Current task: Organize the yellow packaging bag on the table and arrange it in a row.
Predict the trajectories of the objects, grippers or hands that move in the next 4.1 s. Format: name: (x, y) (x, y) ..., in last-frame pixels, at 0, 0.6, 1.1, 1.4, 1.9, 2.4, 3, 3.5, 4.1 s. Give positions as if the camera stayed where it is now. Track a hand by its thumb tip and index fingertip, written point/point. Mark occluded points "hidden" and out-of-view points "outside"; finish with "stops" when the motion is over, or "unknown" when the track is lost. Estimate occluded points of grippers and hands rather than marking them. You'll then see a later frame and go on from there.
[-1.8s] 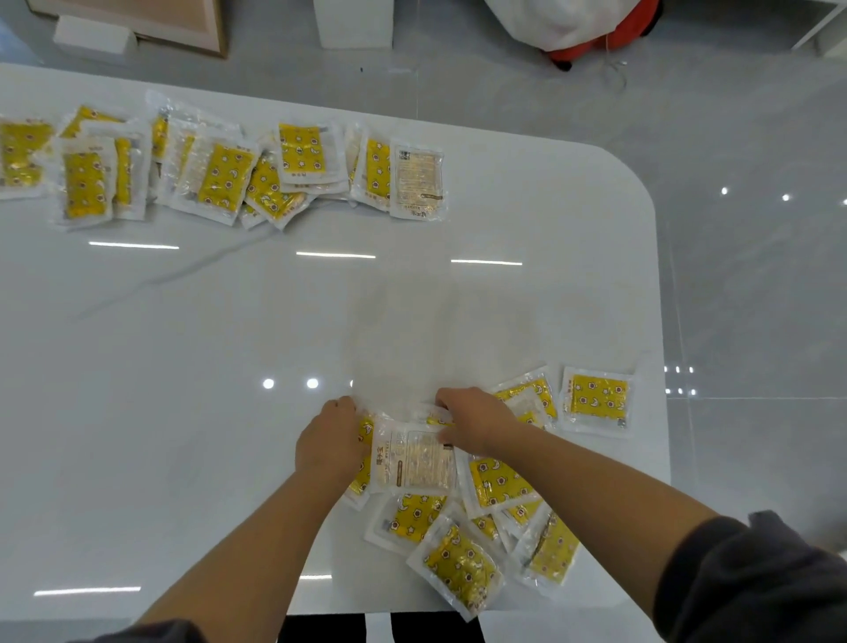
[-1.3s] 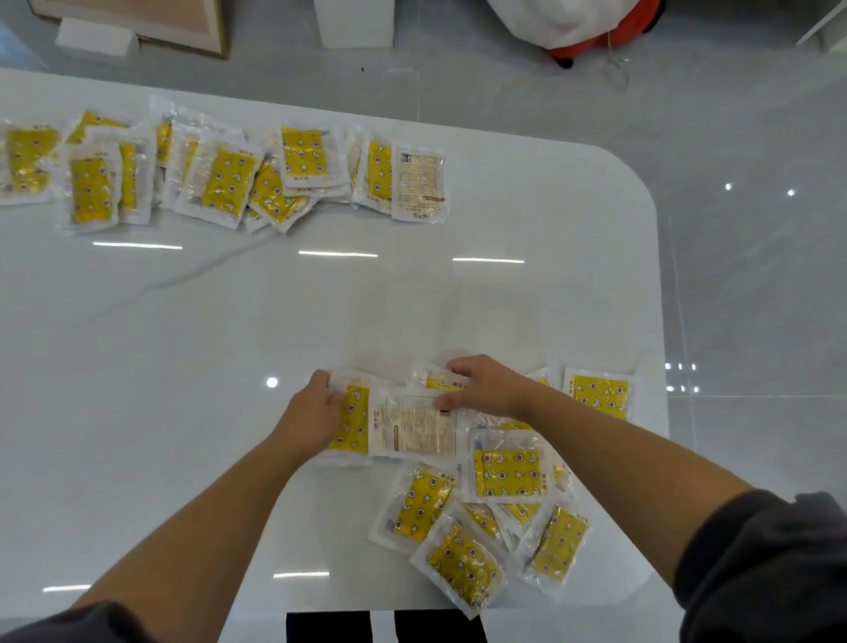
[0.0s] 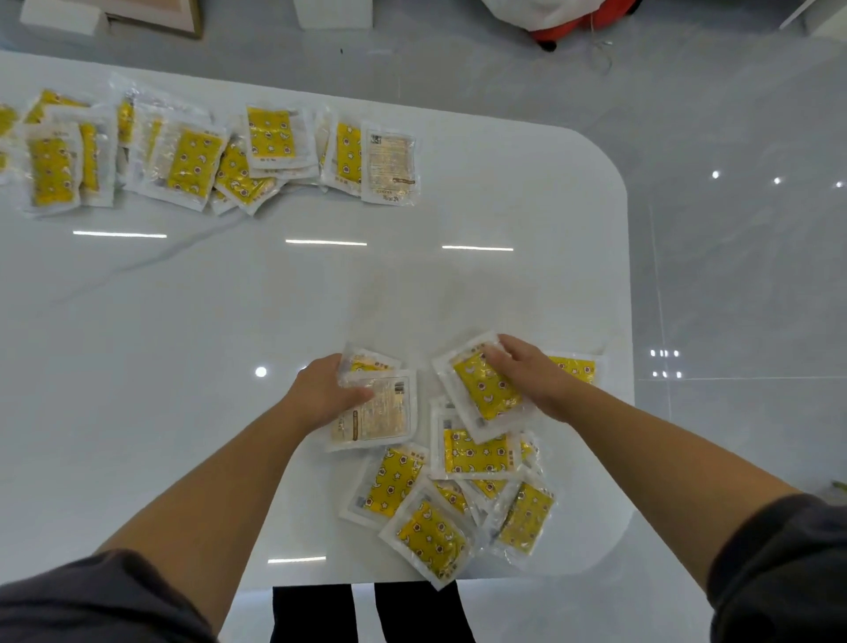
packet with printed white back: (375, 411) (372, 415) (360, 394) (329, 282) (320, 191) (331, 218) (320, 222) stops
yellow patterned packet: (371, 365) (368, 370) (351, 348) (298, 232) (297, 135) (294, 147) stops
small bunch of yellow packets: (484, 384) (464, 425) (458, 389) (416, 258) (400, 176) stops
pair of yellow packets: hidden hidden hidden (482, 411) (482, 411) (482, 411) (482, 411) (499, 399) (429, 374)
stack of yellow packets: (574, 370) (574, 370) (574, 370) (574, 370) hidden hidden hidden (565, 383) (534, 419)
left hand: (374, 388)/(365, 373) (369, 394)/(359, 377) (354, 370)/(342, 359) (311, 255)/(295, 240) (293, 165)/(256, 114) (313, 203)/(304, 176) (460, 392)/(447, 357) (499, 399)/(478, 361) (424, 364)/(413, 355)
right hand: (479, 353)/(475, 357) (466, 419)/(445, 402) (447, 385)/(441, 350) (406, 246)/(408, 231) (400, 187)/(429, 156) (418, 252)/(430, 220) (530, 363)/(521, 321) (551, 378)/(573, 359) (537, 411)/(527, 402)

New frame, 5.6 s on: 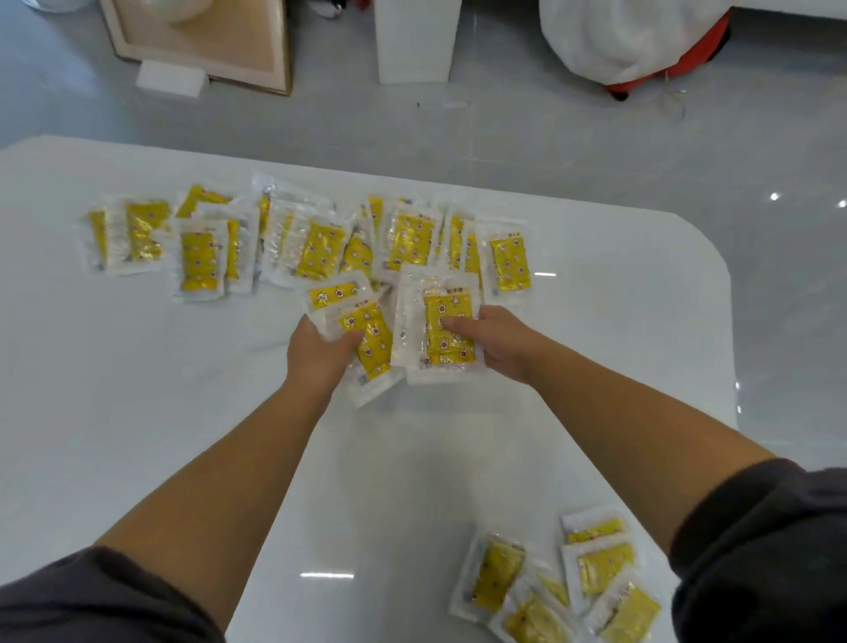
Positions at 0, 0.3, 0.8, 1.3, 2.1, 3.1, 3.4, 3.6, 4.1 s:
pair of yellow packets: (357, 331) (271, 284) (253, 236) stops
stack of yellow packets: (443, 326) (357, 279) (306, 281) stops
pair of yellow packets: (495, 573) (495, 573) (495, 573) (495, 573) hidden (487, 502) (459, 461) (441, 440) (293, 350)
pair of yellow packets: (600, 559) (600, 559) (600, 559) (600, 559) (597, 575) (585, 511) (561, 470) (524, 444) (363, 367)
left hand: (361, 331)/(343, 311) (245, 269)/(245, 264) (265, 288)/(249, 298) (367, 418)/(357, 423) (527, 590)/(518, 522) (467, 471)/(465, 469) (427, 430)/(419, 440) (404, 417)/(401, 427) (255, 358)/(257, 345)
right hand: (433, 321)/(435, 323) (346, 262)/(356, 262) (349, 278)/(353, 281) (467, 429)/(470, 430) (587, 555)/(565, 502) (581, 479)/(570, 457) (575, 446)/(572, 442) (542, 423)/(534, 416) (377, 352)/(391, 358)

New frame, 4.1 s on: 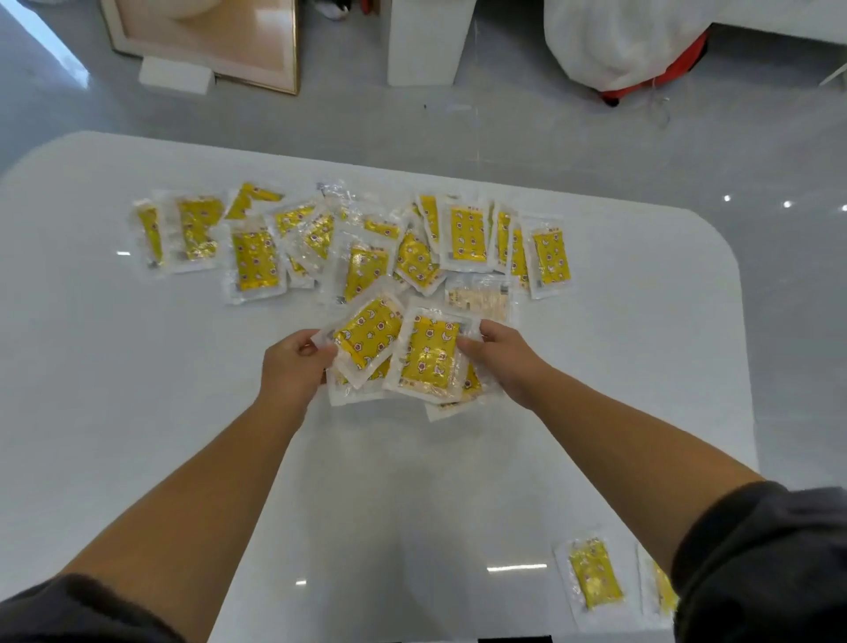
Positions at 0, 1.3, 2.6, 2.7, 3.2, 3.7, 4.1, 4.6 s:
pair of yellow packets: (365, 342) (219, 233) (219, 233) (219, 233) (219, 233) (219, 233) (219, 233) hidden
pair of yellow packets: (434, 355) (291, 225) stops
yellow patterned packet: (596, 573) (596, 573) (600, 564) (599, 559) (537, 482) (408, 268) (386, 236) (386, 236)
yellow patterned packet: (663, 586) (663, 586) (658, 570) (651, 551) (607, 472) (488, 282) (454, 267) (454, 267)
left hand: (333, 350)/(334, 337) (435, 428)/(433, 428) (581, 560)/(577, 522) (584, 557)/(572, 515) (515, 467)/(511, 466) (398, 285)/(394, 257) (433, 344)/(412, 335) (638, 481)/(625, 414)
right hand: (452, 340)/(459, 346) (515, 410)/(507, 406) (655, 547)/(660, 537) (652, 529)/(662, 520) (633, 465)/(642, 464) (521, 301)/(526, 291) (518, 350)/(516, 340) (696, 486)/(674, 421)

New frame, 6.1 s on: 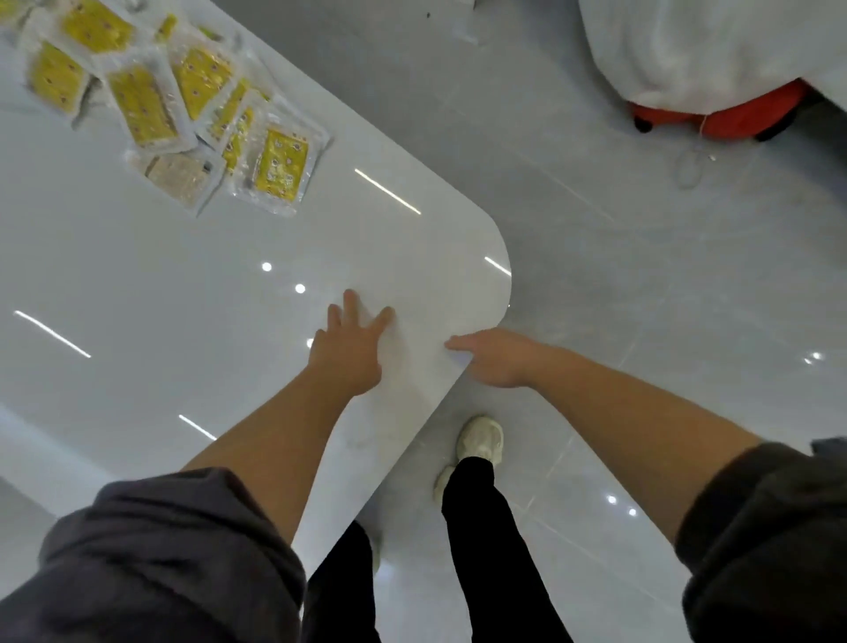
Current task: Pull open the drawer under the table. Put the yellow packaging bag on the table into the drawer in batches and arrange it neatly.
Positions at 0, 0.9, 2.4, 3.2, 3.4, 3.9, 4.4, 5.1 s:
white drawer with wood-grain bottom: hidden hidden (234, 13) (259, 1) outside outside outside outside
left hand: (365, 361)/(383, 310) (407, 255)/(400, 230) (264, 47)/(211, 5) (267, 30)/(240, 29) (272, 42)/(252, 42) (275, 51)/(259, 53) (255, 24)/outside (319, 156)/(249, 148)
right hand: (477, 362)/(449, 334) (489, 193)/(434, 193) (279, 76)/(275, 84) outside/(302, 10) outside outside outside (240, 84)/(220, 88)

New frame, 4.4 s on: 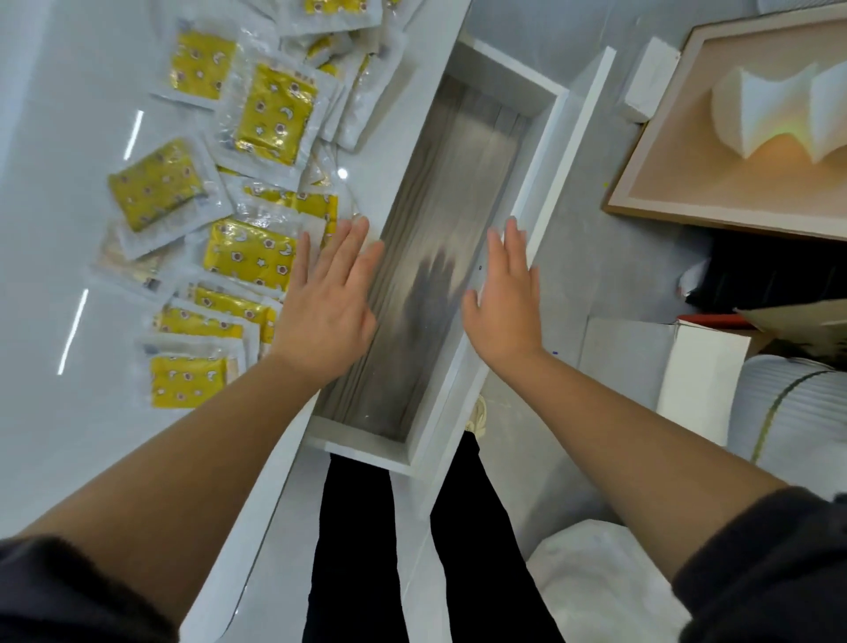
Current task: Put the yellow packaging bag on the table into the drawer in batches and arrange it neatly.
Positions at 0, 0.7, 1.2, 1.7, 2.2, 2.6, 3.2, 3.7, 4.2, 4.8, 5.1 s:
small bunch of yellow packets: (188, 379) (208, 384) (206, 377) (206, 392) (171, 339) (257, 325) (383, 316) (380, 370) (389, 382) (395, 352) (402, 353)
yellow packet with clear border: hidden hidden hidden hidden (324, 301) (366, 298) (449, 297) (491, 304) (455, 305) (414, 307) (414, 310)
yellow packet with clear border: hidden (231, 310) (225, 316) (244, 336) (241, 328) (238, 321) stops
left hand: (357, 301)/(369, 238) (224, 416)/(202, 331) (202, 400)/(174, 335) (198, 402)/(168, 382) (182, 327)/(205, 308) (273, 306)/(300, 285) (405, 298)/(415, 284) (387, 351)/(386, 346) (398, 363)/(374, 369) (376, 368)/(356, 340) (394, 373)/(373, 323)
right hand: (474, 286)/(496, 227) (263, 313)/(260, 281) (240, 309)/(255, 311) (236, 372)/(255, 342) (301, 324)/(296, 300) (355, 298)/(327, 304) (440, 307)/(400, 300) (489, 316)/(473, 298) (450, 314)/(448, 283) (430, 303)/(413, 264) (435, 297)/(414, 265)

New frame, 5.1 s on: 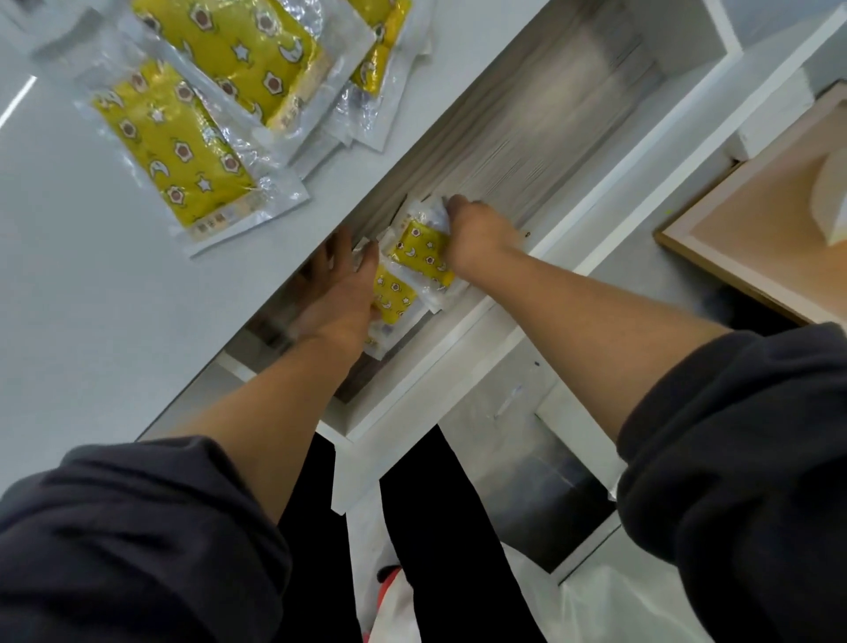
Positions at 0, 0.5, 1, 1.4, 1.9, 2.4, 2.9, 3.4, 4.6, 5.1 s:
yellow patterned packet: (236, 42) (236, 42) (236, 42) (236, 42) (236, 42) (236, 42) (236, 42) (236, 42) (228, 11) (196, 135)
small bunch of yellow packets: (389, 297) (344, 357) (336, 322) (350, 324) (401, 289) (389, 297) (392, 299) (411, 303) (338, 267) hidden
yellow packet with clear border: (425, 251) (387, 303) (441, 243) (433, 239) (462, 197) (476, 188) (486, 192) (487, 170) (481, 111) (481, 111)
left hand: (369, 317)/(367, 246) (333, 328)/(316, 304) (324, 279)/(321, 285) (334, 263)/(341, 264) (387, 264)/(357, 232) (353, 294)/(341, 291) (372, 279)/(362, 251) (389, 290)/(397, 249) outside outside
right hand: (459, 247)/(449, 195) (415, 291)/(411, 267) (491, 237)/(478, 233) (460, 224)/(464, 199) (490, 188)/(485, 187) (503, 185)/(498, 131) (445, 269)/(444, 174) (465, 231)/(473, 165) (226, 29)/(270, 11) (183, 152)/(231, 160)

